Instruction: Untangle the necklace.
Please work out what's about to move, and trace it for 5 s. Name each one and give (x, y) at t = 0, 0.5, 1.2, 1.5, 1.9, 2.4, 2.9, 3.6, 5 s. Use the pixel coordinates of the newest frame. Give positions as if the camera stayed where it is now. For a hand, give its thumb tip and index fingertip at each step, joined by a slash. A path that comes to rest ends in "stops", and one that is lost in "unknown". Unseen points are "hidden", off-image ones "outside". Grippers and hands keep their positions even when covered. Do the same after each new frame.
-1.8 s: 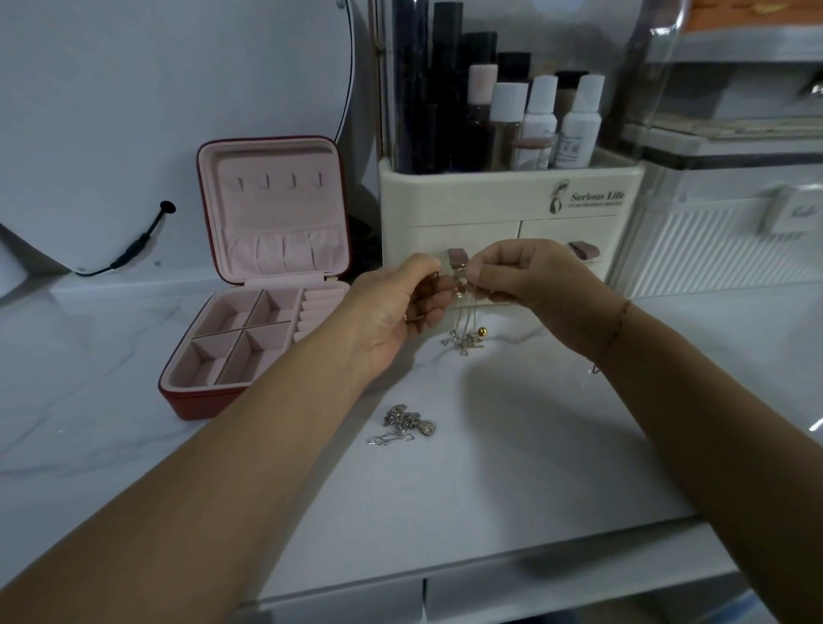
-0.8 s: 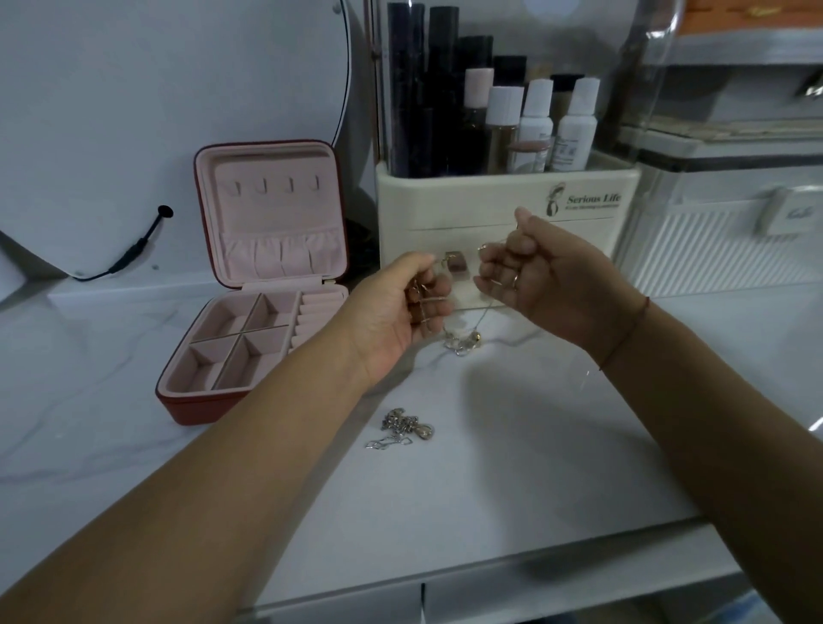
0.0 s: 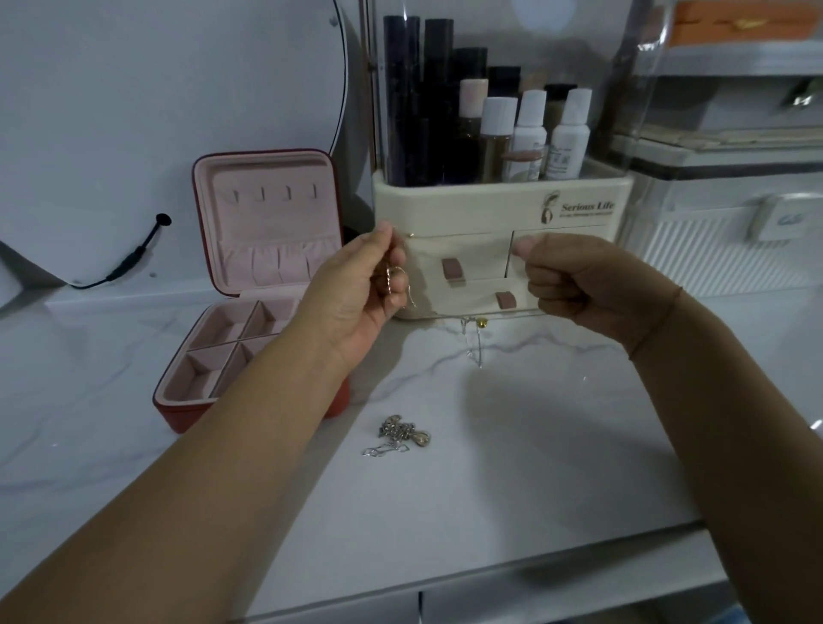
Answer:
gold necklace with ball pendant: (473, 318) (448, 281) (449, 286) (457, 287) (483, 343) (458, 332) (456, 338) (458, 339) (463, 345)
silver necklace with rose-gold pendant: (396, 280) (409, 262) (387, 261) (393, 269) (436, 299) (438, 293) (432, 305) (464, 269) (465, 283)
left hand: (391, 224)/(402, 239) (405, 220)/(414, 236) (394, 211)/(386, 236) (402, 222)/(404, 250) (449, 268)/(454, 286) (445, 267)/(446, 266) (448, 273)/(447, 267) (437, 279)/(439, 272) (431, 263)/(443, 270)
right hand: (514, 251)/(531, 258) (488, 334)/(487, 331) (503, 342)/(500, 347) (517, 326)/(524, 341) (493, 322)/(496, 337) (449, 276)/(458, 279) (438, 304)/(448, 284) (490, 246)/(493, 226) (496, 234)/(493, 227)

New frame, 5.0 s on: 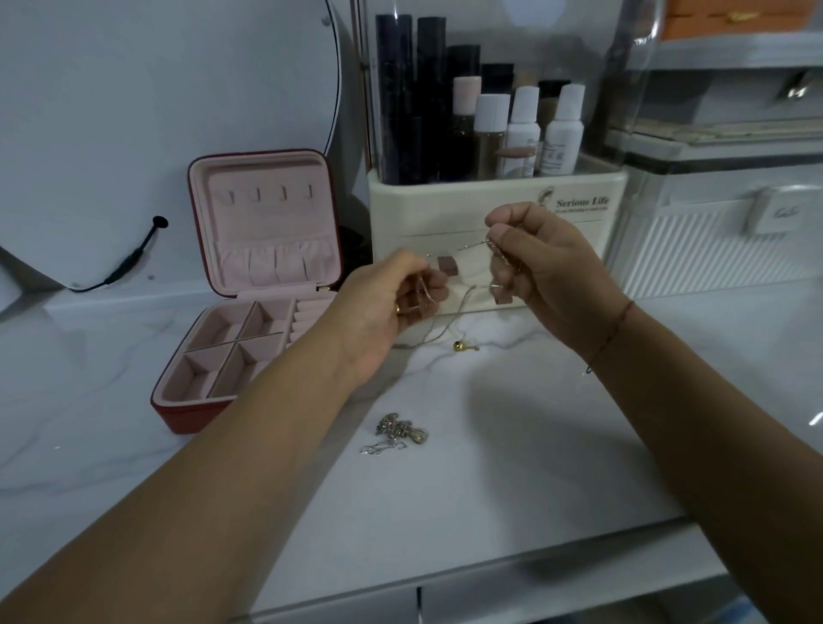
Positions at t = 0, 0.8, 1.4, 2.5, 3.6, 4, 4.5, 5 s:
gold necklace with ball pendant: (459, 342) (441, 343) (424, 314) (446, 234) (472, 350) (488, 354) (503, 345) (505, 324)
silver necklace with rose-gold pendant: (460, 280) (490, 266) (486, 185) (584, 236) (593, 369) (546, 363) (529, 341) (531, 340)
left hand: (427, 261)/(438, 268) (402, 237)/(403, 244) (409, 263)/(407, 257) (315, 191)/(362, 238) (421, 314)/(439, 308) (462, 325)/(473, 305) (506, 353)/(503, 346) (501, 337)/(500, 339)
right hand: (491, 231)/(488, 224) (581, 200)/(575, 196) (627, 61)/(629, 68) (797, 150)/(769, 163) (661, 339)/(650, 333) (538, 343)/(526, 333) (503, 334)/(503, 338) (512, 308)/(511, 324)

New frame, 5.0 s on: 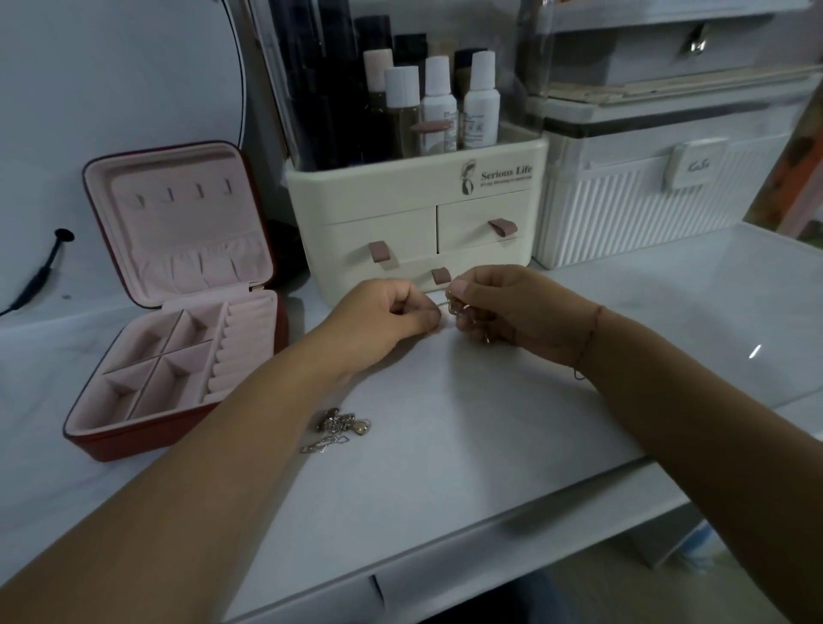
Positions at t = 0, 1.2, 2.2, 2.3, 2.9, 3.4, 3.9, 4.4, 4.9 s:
gold necklace with ball pendant: (442, 304) (441, 286) (453, 268) (453, 268) (448, 287) (437, 290) (449, 297) (439, 278) (452, 289)
silver necklace with rose-gold pendant: (469, 316) (464, 324) (478, 325) (481, 330) (479, 330) (478, 328) (479, 328) (476, 326) (480, 334)
left hand: (440, 317)/(439, 319) (429, 290)/(426, 292) (450, 287)/(446, 279) (458, 286)/(450, 276) (440, 279)/(447, 280) (438, 287)/(437, 281) (444, 285)/(446, 286) (427, 270)/(440, 274) (460, 307)/(442, 275)
right hand: (448, 286)/(449, 303) (454, 268)/(458, 283) (462, 249)/(460, 273) (464, 248)/(459, 273) (463, 268)/(456, 270) (456, 277)/(457, 279) (448, 274)/(449, 284) (459, 272)/(457, 282) (460, 259)/(467, 275)

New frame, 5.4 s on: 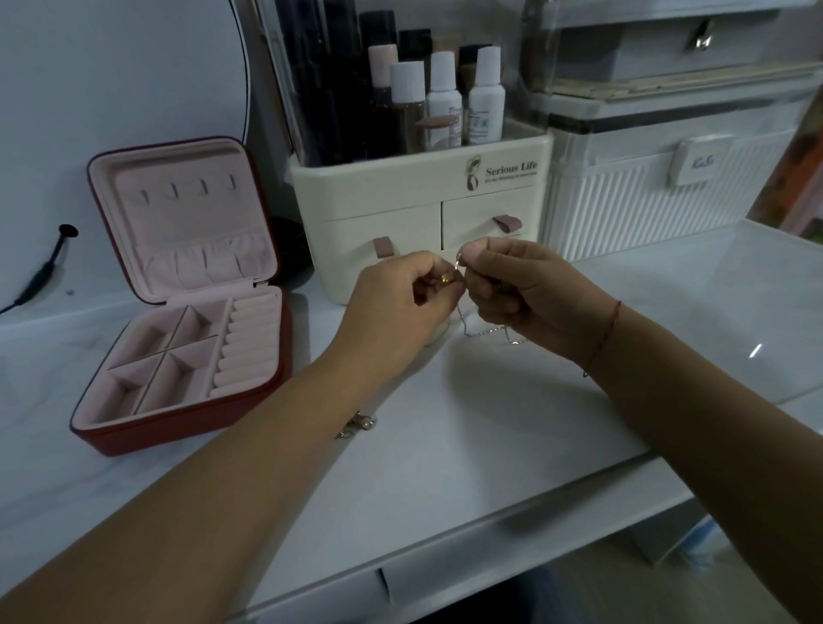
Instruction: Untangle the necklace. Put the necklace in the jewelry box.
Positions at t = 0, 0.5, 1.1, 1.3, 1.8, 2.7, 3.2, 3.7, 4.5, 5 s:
gold necklace with ball pendant: (446, 280) (460, 292) (426, 310) (408, 315) (436, 256) (405, 216) (399, 220) (366, 282) (330, 425) (405, 340)
silver necklace with rose-gold pendant: (478, 327) (488, 322) (483, 308) (488, 306) (480, 288) (514, 273) (548, 263) (592, 280) (637, 335) (621, 351)
left hand: (461, 283)/(461, 283) (448, 287)/(459, 282) (423, 273)/(443, 270) (404, 260)/(421, 272) (391, 214)/(408, 219) (354, 202)/(385, 184) (319, 196)/(357, 183) (359, 264)/(393, 241) (406, 276)/(439, 261) (429, 152)/(462, 148)
right hand: (465, 253)/(475, 275) (467, 255)/(475, 274) (477, 256)/(484, 267) (490, 253)/(487, 260) (509, 253)/(500, 261) (567, 241)/(566, 248) (615, 222)/(612, 225) (623, 245)/(626, 253) (593, 258)/(596, 263) (573, 220)/(568, 233)

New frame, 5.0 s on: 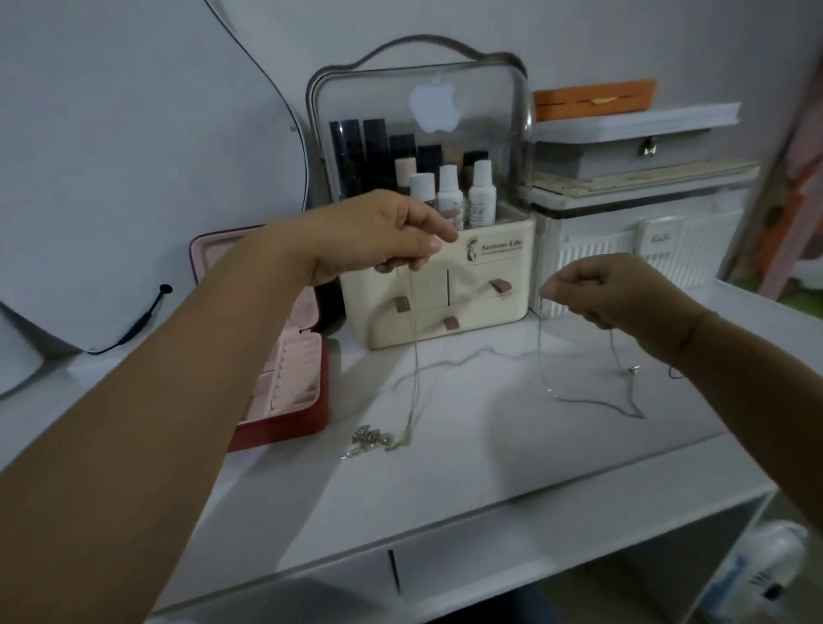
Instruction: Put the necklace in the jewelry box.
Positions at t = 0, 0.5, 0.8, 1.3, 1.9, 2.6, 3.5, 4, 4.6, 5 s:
gold necklace with ball pendant: (414, 367) (436, 344) (456, 373) (456, 373) (456, 373) (456, 373) (456, 373) (458, 385) (490, 409) (505, 391)
silver necklace with rose-gold pendant: (585, 386) (566, 341) (530, 334) (543, 299) (537, 363) (539, 390) (542, 379) (539, 404) stops
left hand: (435, 244)/(458, 240) (426, 316)/(442, 313) (514, 296)/(500, 273) (561, 164)/(566, 168) (455, 273)/(455, 280) (478, 330)/(480, 317) (473, 333)/(474, 335) (441, 361)/(438, 341) (467, 357)/(462, 344) (463, 370)/(462, 339)
right hand: (544, 286)/(542, 295) (533, 209)/(510, 212) (519, 205)/(493, 201) (509, 331)/(495, 309) (608, 417)/(607, 413) (600, 444)/(581, 436) (557, 443)/(554, 403) (444, 439)/(456, 401) (512, 492)/(514, 443) (517, 492)/(525, 441)

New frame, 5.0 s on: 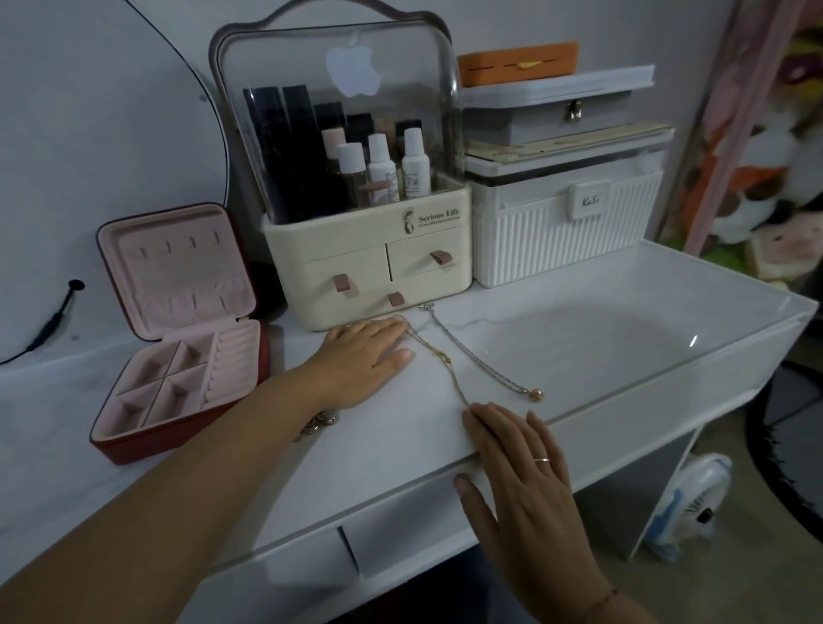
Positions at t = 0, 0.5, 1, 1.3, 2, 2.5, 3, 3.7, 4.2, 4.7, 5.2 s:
tangled silver chain necklace: (319, 422) (319, 422) (319, 422) (313, 420) (309, 303) (307, 306) (315, 314) (295, 308) (299, 319) (307, 331) (312, 328)
left hand: (407, 346)/(406, 316) (418, 339)/(409, 311) (340, 333)/(355, 333) (307, 340)/(324, 342) (298, 276)/(324, 297) (302, 300)/(312, 311) (308, 323)/(314, 323) (288, 301)/(297, 301) (295, 304)/(300, 309) (296, 305)/(304, 315) (303, 319)/(311, 325)
right hand: (458, 457)/(465, 408) (452, 453)/(468, 399) (366, 434)/(366, 397) (320, 408)/(328, 401) (317, 270)/(313, 284) (323, 271)/(316, 287) (348, 256)/(335, 272) (289, 316)/(288, 322) (305, 306)/(314, 316) (306, 314)/(305, 321) (304, 304)/(301, 315)

